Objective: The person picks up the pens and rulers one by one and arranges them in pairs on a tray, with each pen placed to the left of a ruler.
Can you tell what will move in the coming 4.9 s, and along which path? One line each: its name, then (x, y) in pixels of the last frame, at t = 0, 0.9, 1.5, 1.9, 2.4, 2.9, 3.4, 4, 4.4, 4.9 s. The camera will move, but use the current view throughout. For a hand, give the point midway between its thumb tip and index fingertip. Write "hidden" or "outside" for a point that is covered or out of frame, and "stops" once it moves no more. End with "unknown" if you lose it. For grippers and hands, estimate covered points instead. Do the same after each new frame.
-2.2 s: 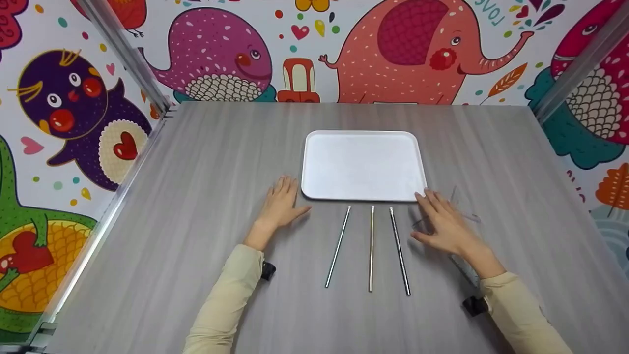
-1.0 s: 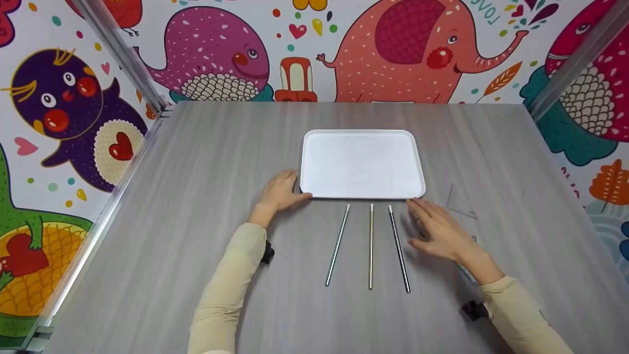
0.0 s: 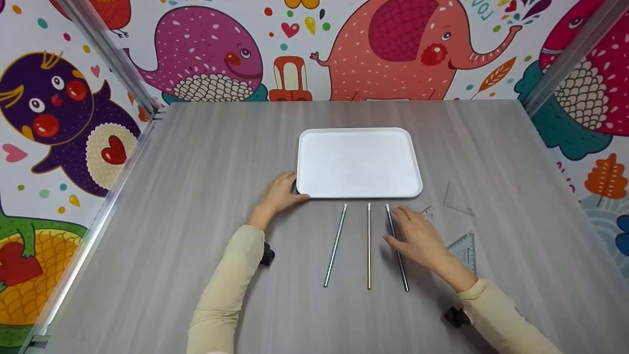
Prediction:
right hand: (388, 227) (362, 245) (346, 262) (340, 268) (335, 269) (343, 272) (345, 265) (343, 265) (341, 274) (333, 262)

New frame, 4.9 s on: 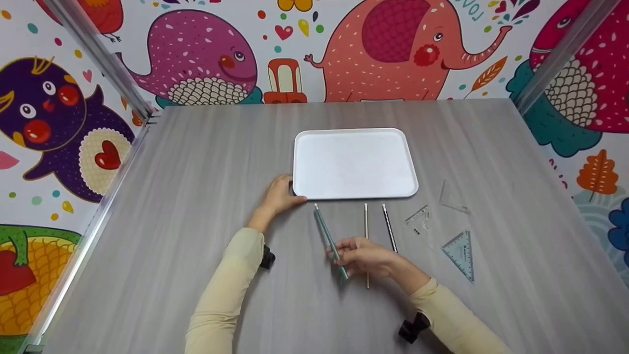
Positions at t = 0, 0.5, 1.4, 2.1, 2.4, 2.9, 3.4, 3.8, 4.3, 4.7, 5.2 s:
teal pencil: (331, 242) (324, 223) (318, 201) (309, 189) (309, 184) (314, 175) (319, 171) (319, 166) (313, 165) stops
right hand: (331, 263) (326, 243) (320, 222) (310, 211) (309, 205) (313, 195) (317, 189) (317, 184) (312, 185) stops

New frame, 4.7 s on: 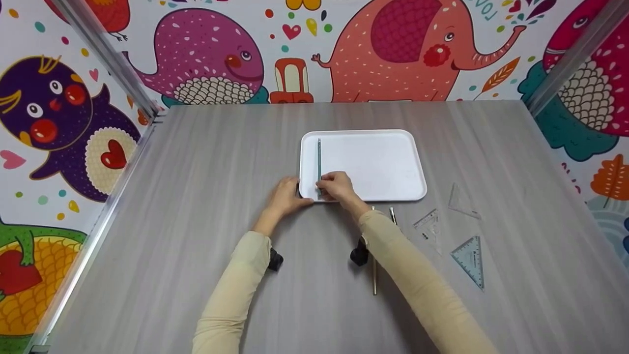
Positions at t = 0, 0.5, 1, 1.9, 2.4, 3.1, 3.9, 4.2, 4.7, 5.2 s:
right hand: (317, 188) (316, 188) (316, 188) (314, 187) (315, 185) (324, 181) (342, 175) (343, 183) (354, 195) (377, 200)

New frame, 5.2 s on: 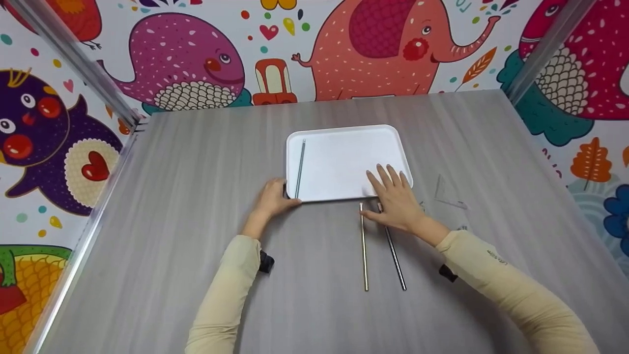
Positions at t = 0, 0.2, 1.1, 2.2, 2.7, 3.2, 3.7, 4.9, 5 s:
right hand: (364, 196) (377, 195) (416, 193) (449, 198) stops

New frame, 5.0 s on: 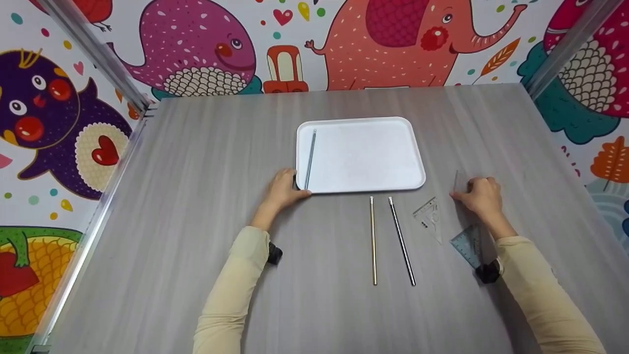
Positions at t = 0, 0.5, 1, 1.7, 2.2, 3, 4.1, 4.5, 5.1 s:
clear purplish triangle ruler: (461, 186) (460, 185) (460, 184) (469, 185) (476, 187) (458, 184) (420, 167) (409, 160) (388, 157)
right hand: (462, 195) (460, 199) (460, 200) (472, 187) (488, 185) (472, 178) (436, 160) (422, 154) (398, 154)

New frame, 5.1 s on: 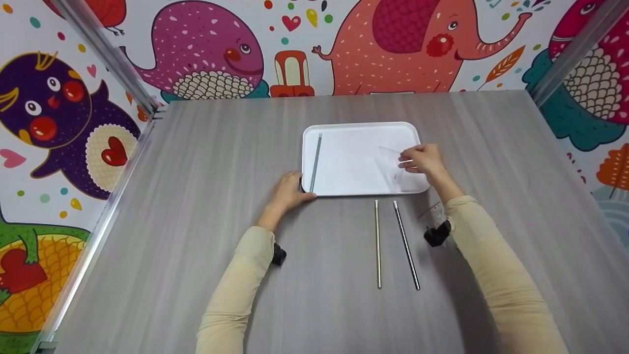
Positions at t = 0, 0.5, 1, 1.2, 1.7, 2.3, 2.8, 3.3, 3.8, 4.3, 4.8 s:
clear purplish triangle ruler: (393, 161) (380, 154) (364, 154) (356, 155) (341, 160) (336, 161) (331, 162) stops
right hand: (403, 158) (390, 154) (372, 153) (365, 154) (350, 158) (344, 159) (341, 161) (339, 161) (344, 161) (347, 162) (354, 181)

